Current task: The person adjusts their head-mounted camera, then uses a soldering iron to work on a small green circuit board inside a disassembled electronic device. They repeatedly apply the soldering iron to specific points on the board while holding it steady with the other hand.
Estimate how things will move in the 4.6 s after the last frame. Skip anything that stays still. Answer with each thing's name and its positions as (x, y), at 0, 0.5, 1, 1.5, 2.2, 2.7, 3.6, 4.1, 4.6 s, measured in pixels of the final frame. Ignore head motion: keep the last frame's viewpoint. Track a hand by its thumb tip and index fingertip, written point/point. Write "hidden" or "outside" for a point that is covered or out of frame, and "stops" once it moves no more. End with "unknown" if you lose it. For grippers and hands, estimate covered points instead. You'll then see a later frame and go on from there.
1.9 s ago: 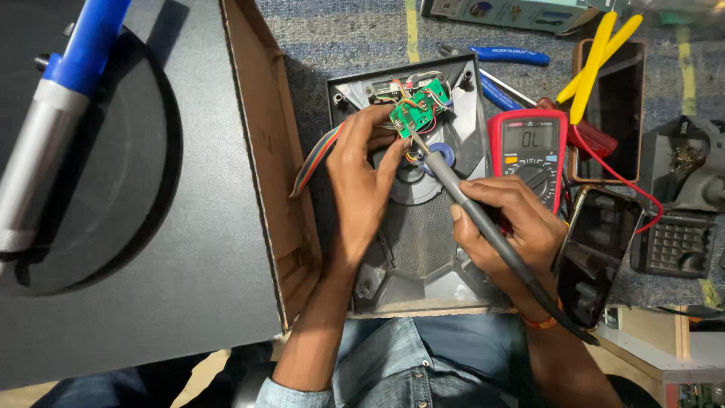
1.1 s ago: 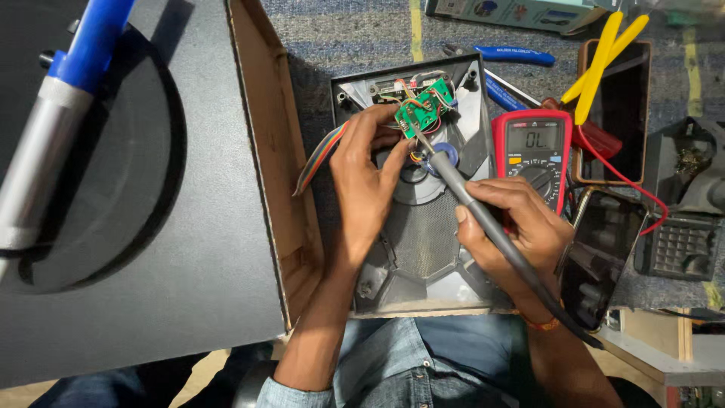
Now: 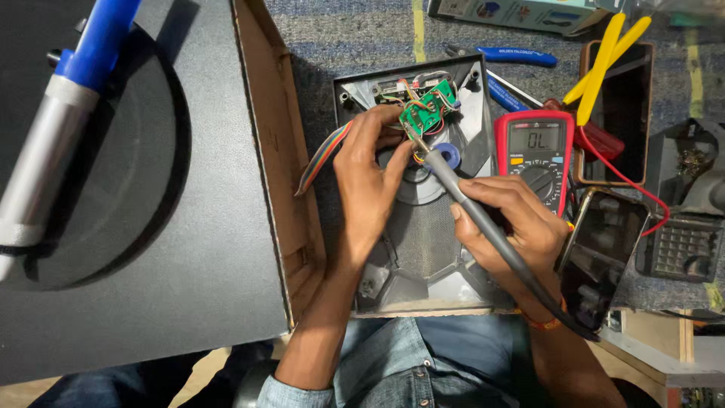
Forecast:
grey soldering iron: (472, 209) (472, 209) (472, 209) (474, 210) (482, 211) (495, 223) (522, 246) (482, 213) (479, 210)
right hand: (454, 204)/(469, 183) (457, 205)/(463, 184) (456, 205)/(465, 184) (456, 204)/(469, 183) (463, 208)/(481, 184) (687, 306)/(720, 299) (512, 242)/(535, 218) (468, 206)/(487, 189) (466, 207)/(486, 190)

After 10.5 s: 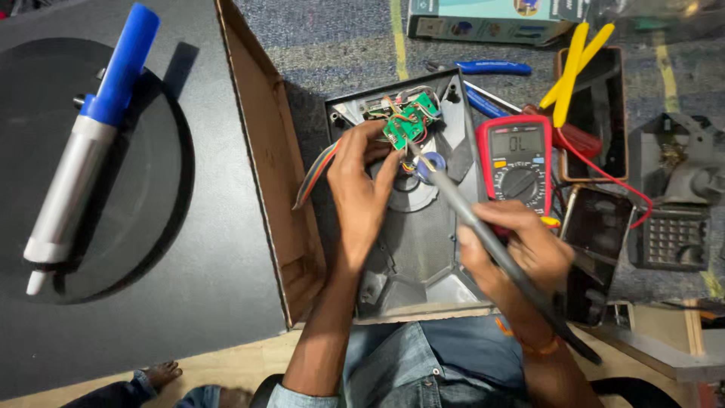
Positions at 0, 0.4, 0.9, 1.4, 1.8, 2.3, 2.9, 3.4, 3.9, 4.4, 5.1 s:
grey soldering iron: (476, 226) (471, 207) (461, 208) stops
right hand: (471, 227)/(489, 210) (459, 204)/(471, 187) (449, 211)/(464, 191) (448, 209)/(464, 190) (446, 210)/(463, 188) (452, 213)/(467, 192) stops

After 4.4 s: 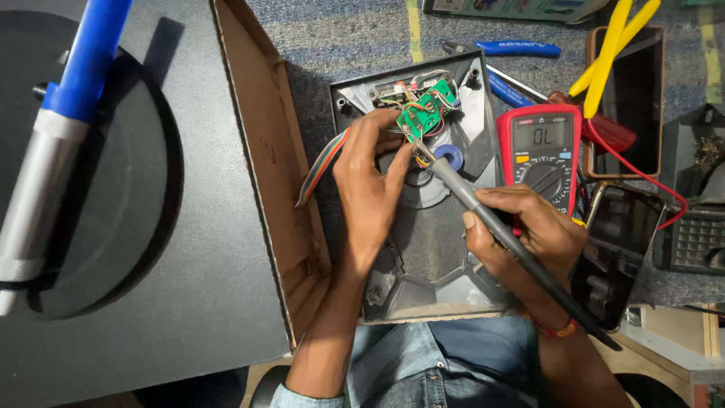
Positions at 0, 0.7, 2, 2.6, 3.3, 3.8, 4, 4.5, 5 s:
left hand: (410, 146)/(397, 116) (410, 145)/(398, 116) (386, 153)/(396, 108) stops

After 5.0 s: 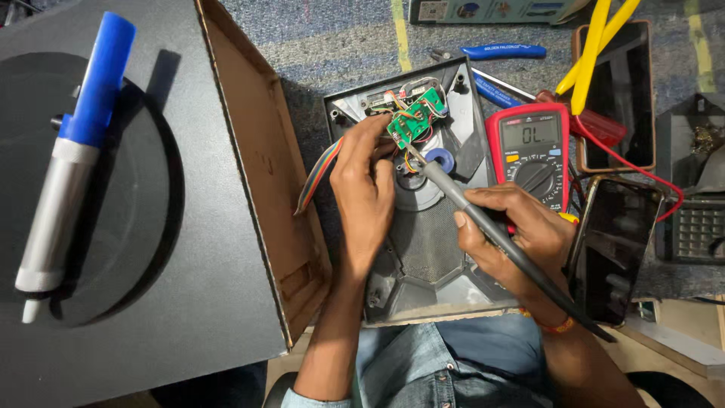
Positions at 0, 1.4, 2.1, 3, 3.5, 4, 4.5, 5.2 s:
grey soldering iron: (476, 214) (477, 216) (476, 215) (474, 216) (477, 218) (477, 219) (490, 216) outside
left hand: (377, 161)/(385, 118) (377, 161)/(383, 118) (378, 160)/(384, 118) (377, 161)/(387, 118) (378, 160)/(388, 117) (378, 162)/(388, 119) (382, 156)/(387, 117) (377, 132)/(377, 117)
right hand: (458, 213)/(475, 194) (457, 215)/(476, 196) (458, 215)/(474, 196) (458, 214)/(474, 197) (460, 218)/(477, 201) (459, 216)/(475, 199) (475, 213)/(492, 196) outside

